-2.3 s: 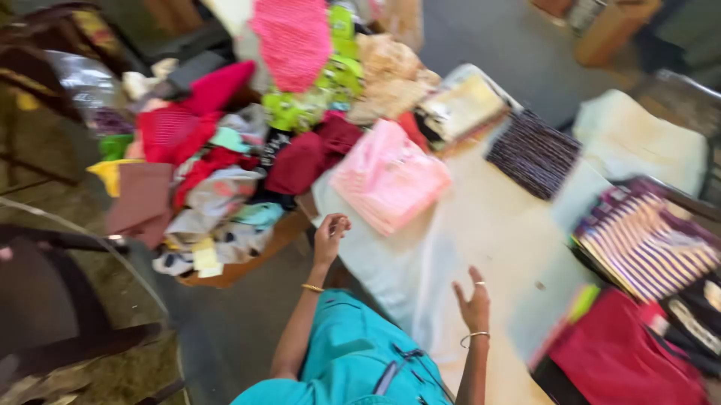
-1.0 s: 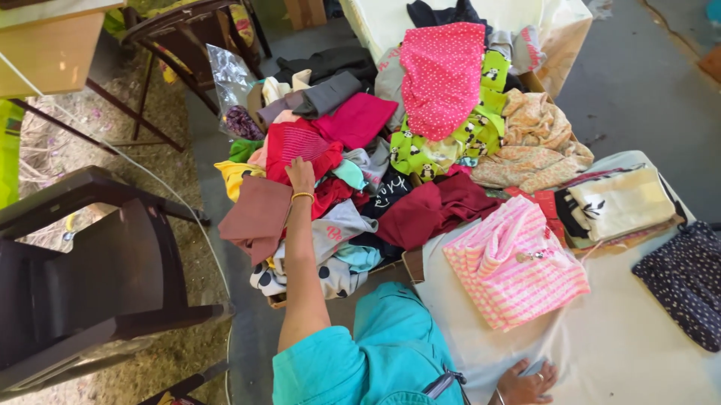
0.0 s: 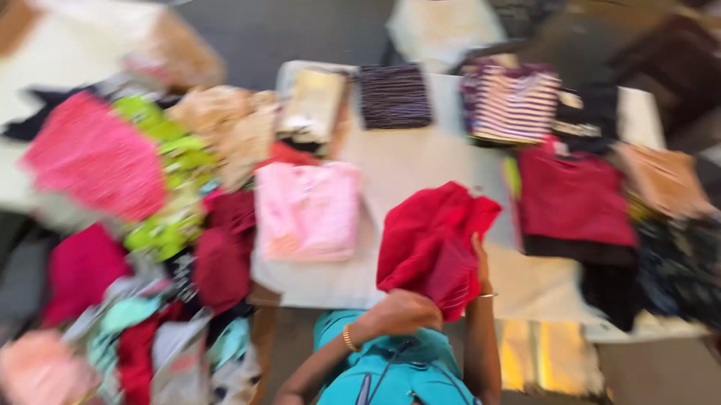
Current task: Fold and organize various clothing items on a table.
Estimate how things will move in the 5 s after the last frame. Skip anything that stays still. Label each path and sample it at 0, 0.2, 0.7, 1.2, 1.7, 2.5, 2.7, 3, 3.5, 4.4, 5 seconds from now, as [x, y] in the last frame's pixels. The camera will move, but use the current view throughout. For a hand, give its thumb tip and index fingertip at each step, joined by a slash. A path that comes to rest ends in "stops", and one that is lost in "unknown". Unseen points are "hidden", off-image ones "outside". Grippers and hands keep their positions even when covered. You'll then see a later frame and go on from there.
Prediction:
red smocked top: [434, 247] [477, 249] [459, 248] [467, 257] [601, 197] [713, 181] [688, 179] [673, 156] [680, 155] [535, 193] [531, 192]
left hand: [429, 328]/[437, 326] [437, 254]/[430, 239] [421, 239]/[415, 227] [417, 237]/[418, 233] [441, 192]/[438, 187] [472, 207]/[477, 149] [433, 174]/[443, 150] [430, 132]/[427, 120] [430, 119]/[429, 110] [403, 207]/[414, 198] [383, 192]/[362, 179]
right hand: [484, 245]/[463, 230] [507, 255]/[493, 241] [484, 264]/[477, 245] [449, 249]/[452, 240] [635, 189]/[641, 190] [690, 193]/[697, 189] [680, 185]/[686, 179] [655, 190]/[663, 179] [655, 198]/[667, 190] [562, 266]/[547, 258] [507, 205]/[522, 199]

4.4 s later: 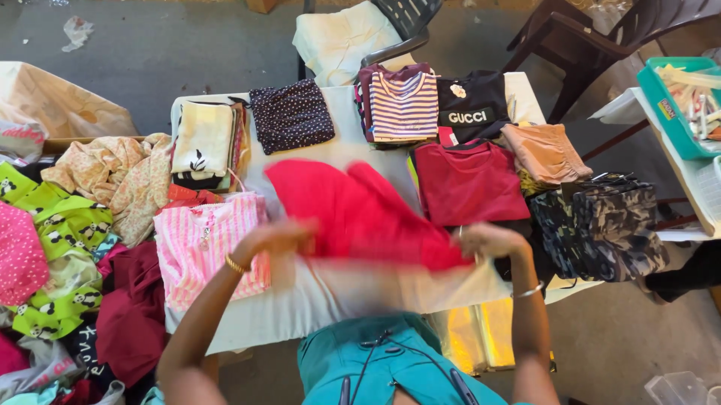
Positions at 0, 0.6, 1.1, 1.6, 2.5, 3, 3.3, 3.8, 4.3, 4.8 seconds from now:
red smocked top: [360, 219] [340, 227] [340, 227] [350, 254] [280, 262] [271, 247] [256, 249] [249, 263] [251, 250] [200, 226]
left hand: [307, 227]/[317, 216] [296, 209]/[273, 200] [308, 279]/[299, 263] [313, 224]/[304, 224] [246, 209]/[255, 222] [252, 205]/[260, 215] [261, 208]/[267, 217] [274, 208]/[283, 213] [264, 209]/[268, 199] [257, 211]/[250, 201]
right hand: [466, 252]/[453, 247] [417, 200]/[430, 191] [416, 262]/[423, 249] [387, 208]/[410, 195] [411, 147]/[410, 142] [409, 149]/[407, 145] [402, 163]/[401, 142] [377, 176]/[386, 155] [386, 171]/[386, 162] [402, 183]/[396, 177]

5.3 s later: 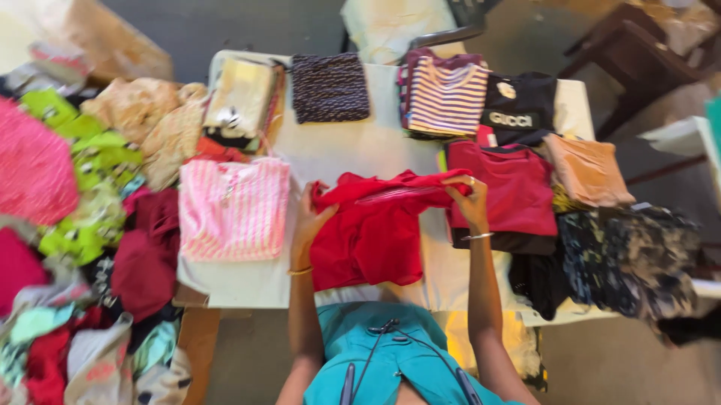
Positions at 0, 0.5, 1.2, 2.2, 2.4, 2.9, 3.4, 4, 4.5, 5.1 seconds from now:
red smocked top: [370, 228] [376, 211] [390, 238] [402, 220] [372, 244] [402, 245] [401, 94] [328, 170] [329, 175] [325, 170]
left hand: [337, 201]/[327, 188] [320, 153]/[329, 143] [300, 239]/[310, 220] [363, 181]/[358, 175] [384, 181]/[386, 179] [349, 231]/[378, 215] [274, 63]/[279, 43] [281, 252]/[283, 240] [278, 266]/[277, 256] [271, 267]/[271, 257]
right hand: [446, 187]/[445, 179] [479, 174]/[488, 148] [490, 271]/[476, 257] [480, 190]/[485, 185] [393, 285]/[385, 275] [484, 196]/[488, 188] [560, 79]/[569, 79] [412, 239]/[407, 230] [407, 251]/[399, 241] [408, 237]/[405, 232]

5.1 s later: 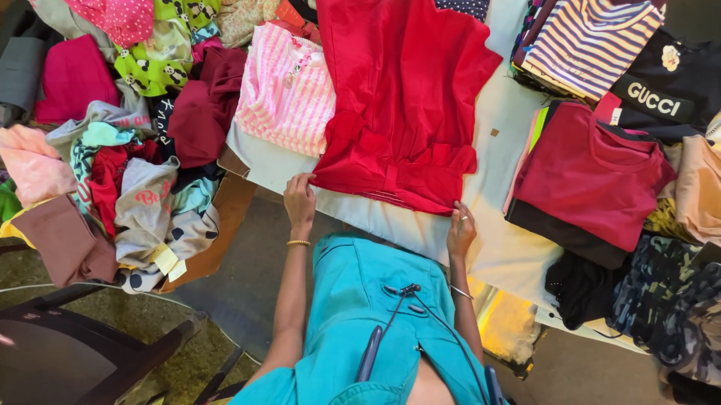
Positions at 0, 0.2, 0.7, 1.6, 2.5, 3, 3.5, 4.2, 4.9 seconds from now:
red smocked top: [400, 104] [401, 108] [404, 107] [410, 100] [487, 135] [459, 193] [431, 231] [573, 165] [421, 147]
left hand: [310, 186]/[313, 175] [334, 193]/[341, 184] [364, 196]/[358, 183] [374, 156]/[383, 146] [396, 113]/[398, 114] [359, 205]/[376, 197] [292, 240]/[289, 212] [499, 50]/[535, 41] [301, 117]/[301, 114]
right hand: [458, 209]/[456, 202] [446, 209]/[449, 207] [423, 215]/[427, 207] [456, 180]/[457, 177] [640, 223]/[671, 232] [559, 322]/[566, 301] [559, 372]/[561, 329] outside [411, 263]/[419, 253]

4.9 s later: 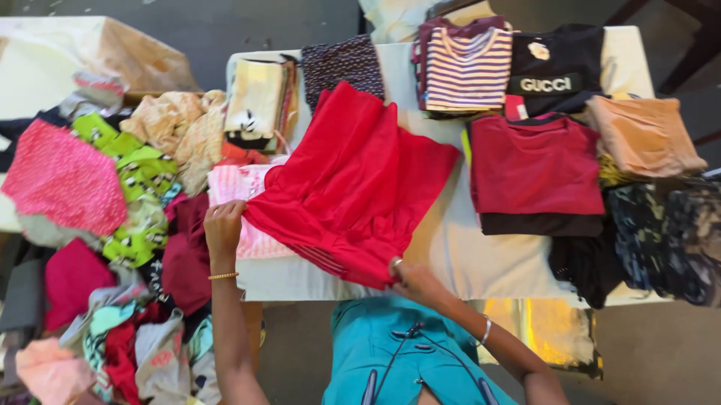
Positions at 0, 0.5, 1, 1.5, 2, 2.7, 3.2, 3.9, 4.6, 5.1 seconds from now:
red smocked top: [355, 186] [328, 198] [355, 188] [365, 191] [339, 184] [359, 197] [398, 183] [406, 190] [411, 176] [403, 179]
left hand: [244, 208]/[243, 206] [313, 278]/[285, 285] [345, 268]/[335, 271] [346, 289]/[318, 282] [294, 276]/[298, 273] [359, 271]/[359, 271] [354, 259]/[338, 260] [351, 167]/[319, 159] [372, 128]/[364, 123] [422, 146]/[413, 128]
right hand: [394, 286]/[396, 273] [403, 220]/[409, 213] [434, 177]/[423, 174] [463, 195]/[471, 194] [415, 152]/[422, 146] [408, 166]/[419, 155] [406, 209]/[415, 193] [358, 266]/[359, 260] [381, 269]/[382, 262] [401, 268]/[405, 266]

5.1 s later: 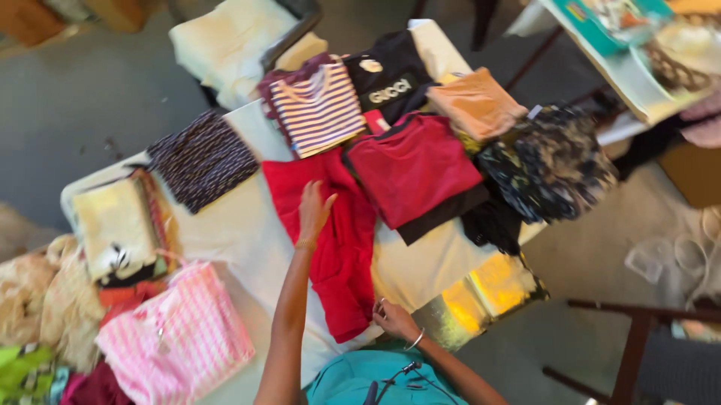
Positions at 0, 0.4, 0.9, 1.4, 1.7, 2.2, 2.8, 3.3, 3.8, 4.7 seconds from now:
red smocked top: [332, 236] [337, 233] [337, 246] [340, 239] [346, 242] [347, 242] [337, 250] [330, 250] [330, 236] [325, 233]
left hand: [335, 193]/[319, 181] [364, 321]/[325, 302] [334, 334]/[333, 319] [335, 333]/[341, 310] [334, 342]/[345, 318] [341, 327]/[328, 301] [292, 316]/[288, 316] [317, 336]/[296, 326] [318, 341]/[298, 325] [330, 308]/[314, 289]
right hand: [373, 314]/[376, 308] [369, 298]/[382, 276] [382, 298]/[388, 278] [380, 320]/[366, 297] [397, 313]/[387, 304] [402, 303]/[383, 291] [368, 348]/[358, 343] [345, 201]/[363, 190] [336, 173]/[342, 159] [387, 184]/[379, 180]

